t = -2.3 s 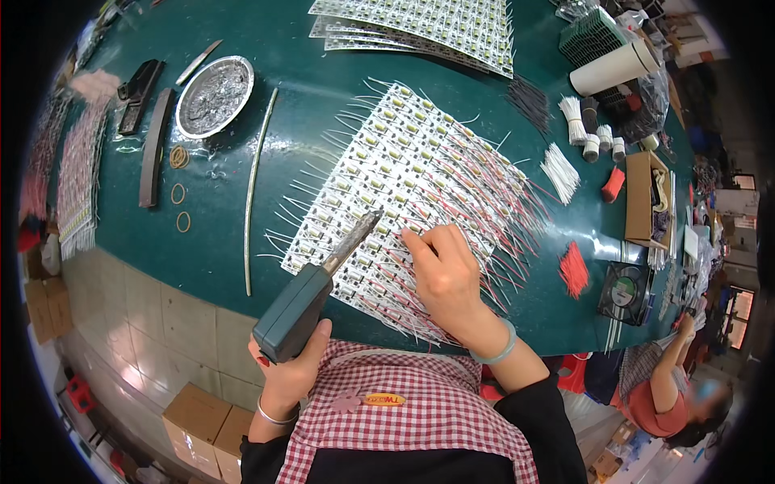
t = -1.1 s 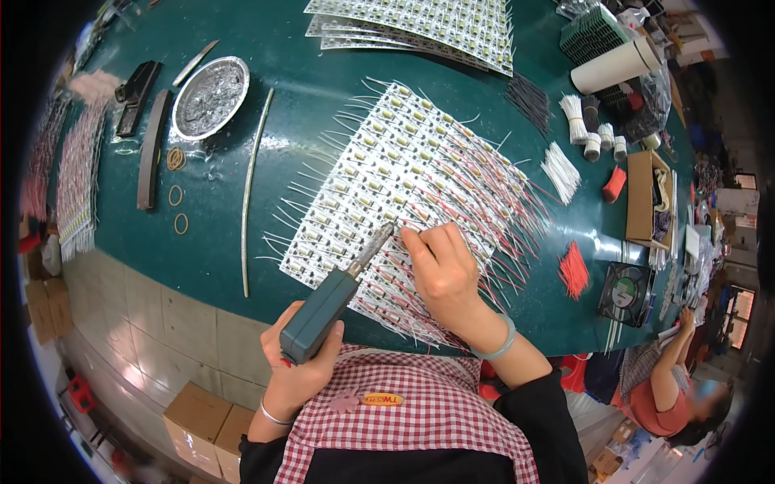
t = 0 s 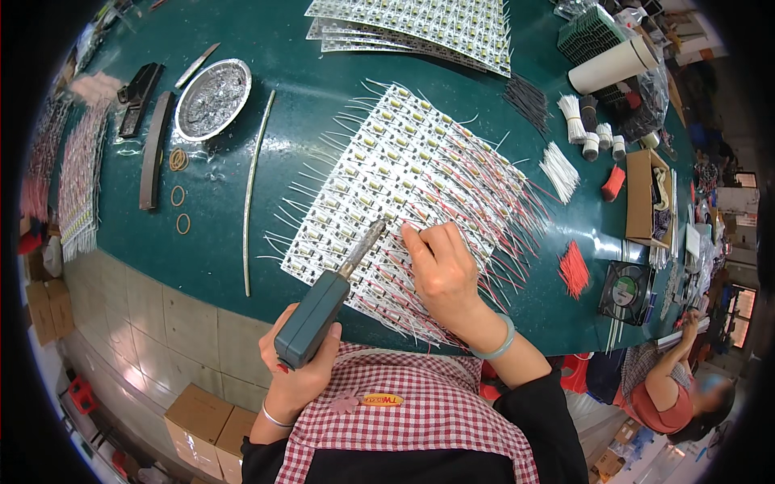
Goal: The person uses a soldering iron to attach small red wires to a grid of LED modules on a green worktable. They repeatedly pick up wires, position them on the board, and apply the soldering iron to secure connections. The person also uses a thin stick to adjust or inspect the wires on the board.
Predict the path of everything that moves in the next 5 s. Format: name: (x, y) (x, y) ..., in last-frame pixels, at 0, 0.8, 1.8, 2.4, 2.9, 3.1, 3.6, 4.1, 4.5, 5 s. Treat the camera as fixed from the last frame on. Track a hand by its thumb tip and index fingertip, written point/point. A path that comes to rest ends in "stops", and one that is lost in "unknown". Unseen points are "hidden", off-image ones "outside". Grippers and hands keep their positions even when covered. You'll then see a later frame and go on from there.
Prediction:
dark green soldering gun: (320, 307) (286, 307) (298, 320) (321, 322) (316, 323) (315, 323) (318, 323) (323, 321) (313, 325) (304, 329)
small red wires: hidden (533, 255) (392, 245) (392, 243) (390, 239) (390, 238) (392, 241) (393, 240) (392, 240) (409, 251)
left hand: (335, 328)/(326, 317) (305, 327)/(289, 305) (319, 347)/(305, 326) (330, 345)/(322, 331) (328, 345)/(319, 330) (326, 345)/(319, 328) (327, 345)/(320, 332) (331, 338)/(322, 331) (325, 346)/(318, 335) (319, 348)/(312, 332)
right hand: (416, 257)/(409, 227) (541, 270)/(535, 254) (409, 260)/(398, 247) (407, 267)/(397, 245) (404, 268)/(394, 241) (405, 269)/(394, 240) (406, 268)/(396, 245) (407, 267)/(397, 245) (406, 266)/(396, 245) (425, 276)/(416, 257)

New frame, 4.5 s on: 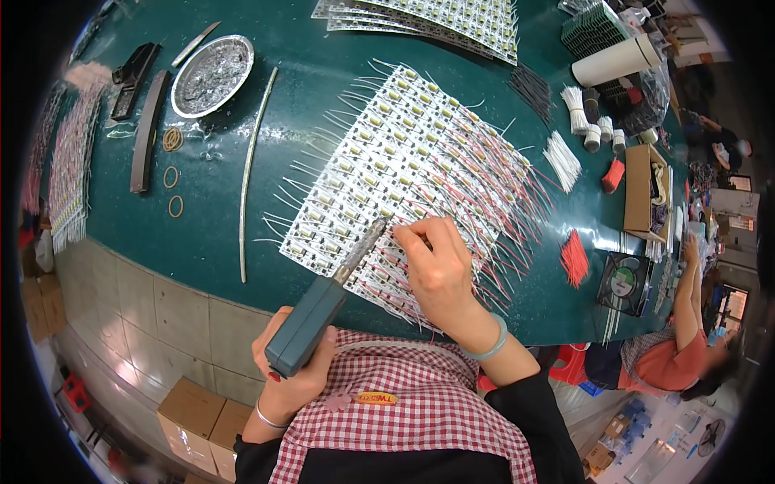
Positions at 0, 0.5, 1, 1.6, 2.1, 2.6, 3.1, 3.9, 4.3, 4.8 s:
dark green soldering gun: (314, 313) (305, 317) (305, 323) (315, 322) (307, 326) (298, 331) (305, 336) (299, 341) (294, 346) (301, 349)
small red wires: (397, 224) (416, 235) (389, 242) (390, 239) (390, 237) (381, 260) (381, 256) (381, 254) (377, 268) (373, 269)
left hand: (326, 335)/(319, 323) (320, 337)/(313, 320) (320, 344)/(311, 326) (324, 340)/(314, 329) (321, 345)/(312, 330) (315, 350)/(306, 332) (318, 354)/(309, 341) (315, 357)/(304, 342) (312, 361)/(302, 345) (312, 365)/(304, 352)
right hand: (411, 251)/(402, 229) (431, 261)/(423, 241) (404, 265)/(394, 246) (404, 265)/(393, 243) (404, 265)/(393, 244) (398, 278)/(388, 263) (394, 275)/(383, 260) (394, 273)/(384, 259) (387, 283)/(382, 272) (381, 281)/(376, 276)

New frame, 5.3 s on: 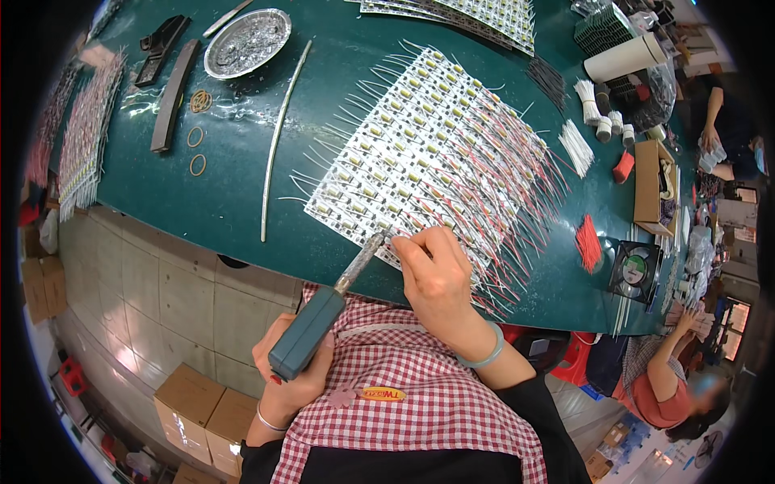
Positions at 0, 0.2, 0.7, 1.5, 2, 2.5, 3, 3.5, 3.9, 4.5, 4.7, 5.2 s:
dark green soldering gun: (315, 321) (306, 324) (302, 328) (312, 330) (297, 336) (308, 329) (292, 334) (182, 255) (117, 149) (119, 143) (139, 145) (139, 145)
long thin silver stick: (276, 137) (276, 137) (276, 137) (276, 137) (276, 137) (276, 137) (276, 137) (276, 137) (276, 137) (276, 137) (276, 137) (271, 117)
small red wires: (396, 236) (396, 236) (395, 250) (386, 251) (386, 250) (385, 250) (385, 250) hidden hidden hidden hidden hidden
left hand: (325, 338)/(317, 327) (322, 341)/(314, 329) (319, 345)/(310, 330) (323, 347)/(315, 337) (316, 347)/(307, 337) (322, 348)/(313, 336) (314, 348)/(303, 336) (220, 273)/(199, 253) (133, 153)/(139, 150) (136, 144)/(128, 162) (167, 150)/(156, 156) (255, 194)/(247, 191)
right hand: (406, 254)/(398, 241) (406, 254)/(398, 242) (406, 259)/(402, 252) (395, 264)/(390, 256) (393, 262)/(389, 255) unknown

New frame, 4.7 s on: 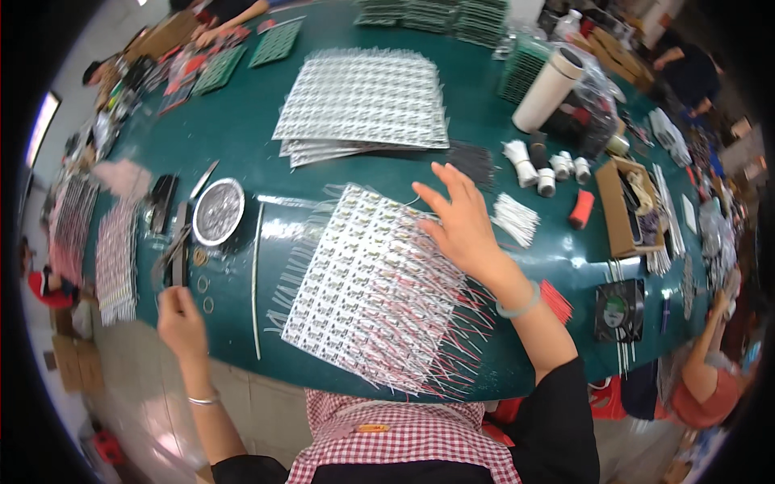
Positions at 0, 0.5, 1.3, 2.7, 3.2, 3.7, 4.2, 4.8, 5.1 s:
long thin silver stick: (256, 278) (250, 269) (240, 362) (298, 386) (301, 378) (302, 369) (307, 351) (301, 350) (304, 359)
left hand: (185, 293)/(178, 295) (254, 322)/(248, 321) (264, 411)/(265, 399) (300, 432)/(302, 426) (297, 422)/(298, 414) (299, 419)/(293, 403) (299, 402)/(296, 383) (293, 410)/(287, 392) (292, 414)/(289, 395)
right hand: (422, 226)/(418, 188) (387, 285)/(375, 243) (322, 335)/(319, 323) (319, 331)/(318, 328) (364, 300)/(359, 282) (366, 309)/(356, 290) (366, 311)/(356, 292) stops

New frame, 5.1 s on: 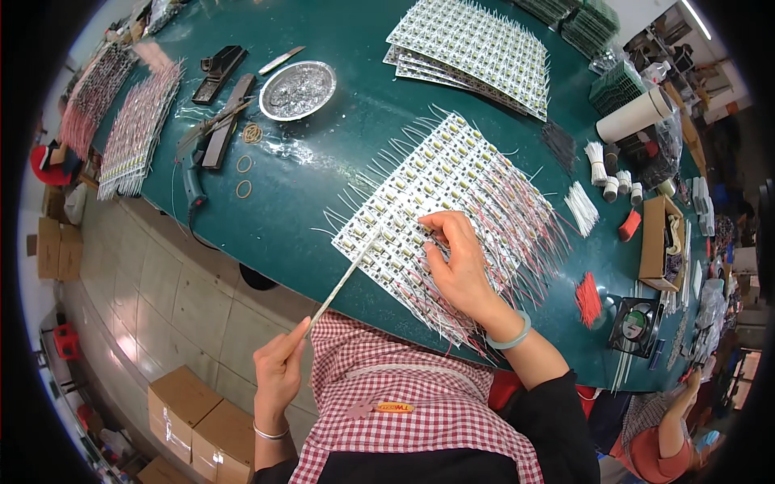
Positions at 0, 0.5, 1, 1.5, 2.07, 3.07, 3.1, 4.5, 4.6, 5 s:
long thin silver stick: (345, 277) (328, 275) (326, 259) (318, 261) (318, 265) (350, 269) (351, 268) (383, 225) (385, 220) (383, 217)
left hand: (300, 341)/(306, 318) (296, 337)/(296, 314) (299, 328)/(296, 306) (296, 329)/(293, 306) (296, 330)/(293, 307) (312, 329)/(316, 306) (314, 327)/(317, 304) (335, 286)/(344, 262) (338, 282)/(347, 258) (336, 280)/(344, 254)
right hand: (432, 246)/(425, 223) (429, 245)/(424, 223) (389, 222)/(392, 216) (389, 227)/(391, 223) (391, 242)/(396, 234) (445, 232)/(446, 214) (444, 234)/(443, 215) (432, 242)/(434, 217) stops

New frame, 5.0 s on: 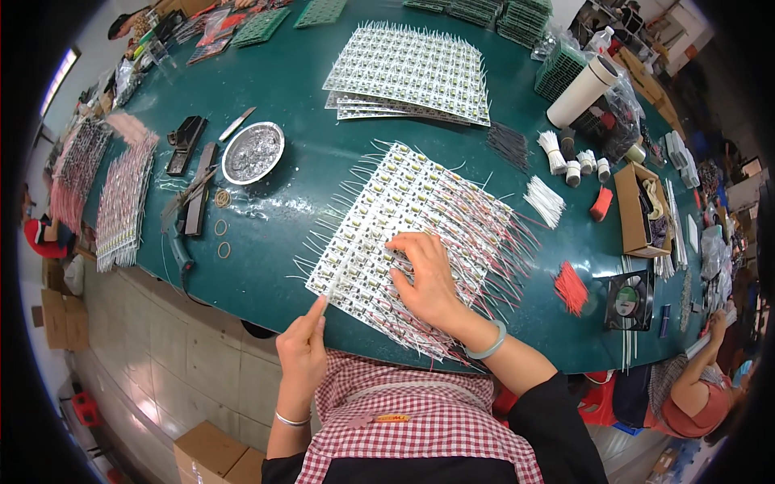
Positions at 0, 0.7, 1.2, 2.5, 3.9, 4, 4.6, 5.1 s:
long thin silver stick: (350, 254) (370, 255) (369, 255) (382, 255) (355, 251) (355, 247) (366, 230) (380, 207)
left hand: (319, 318)/(320, 294) (331, 318)/(337, 293) (338, 320)/(344, 293) (342, 331)/(359, 293) (312, 326)/(325, 290) (314, 322)/(326, 288) (323, 301)/(340, 267) (338, 275)/(356, 242)
right hand: (397, 271)/(392, 248) (418, 246)/(410, 221) (419, 218)/(395, 210) (425, 222)/(406, 218) (409, 255)/(393, 246) stops

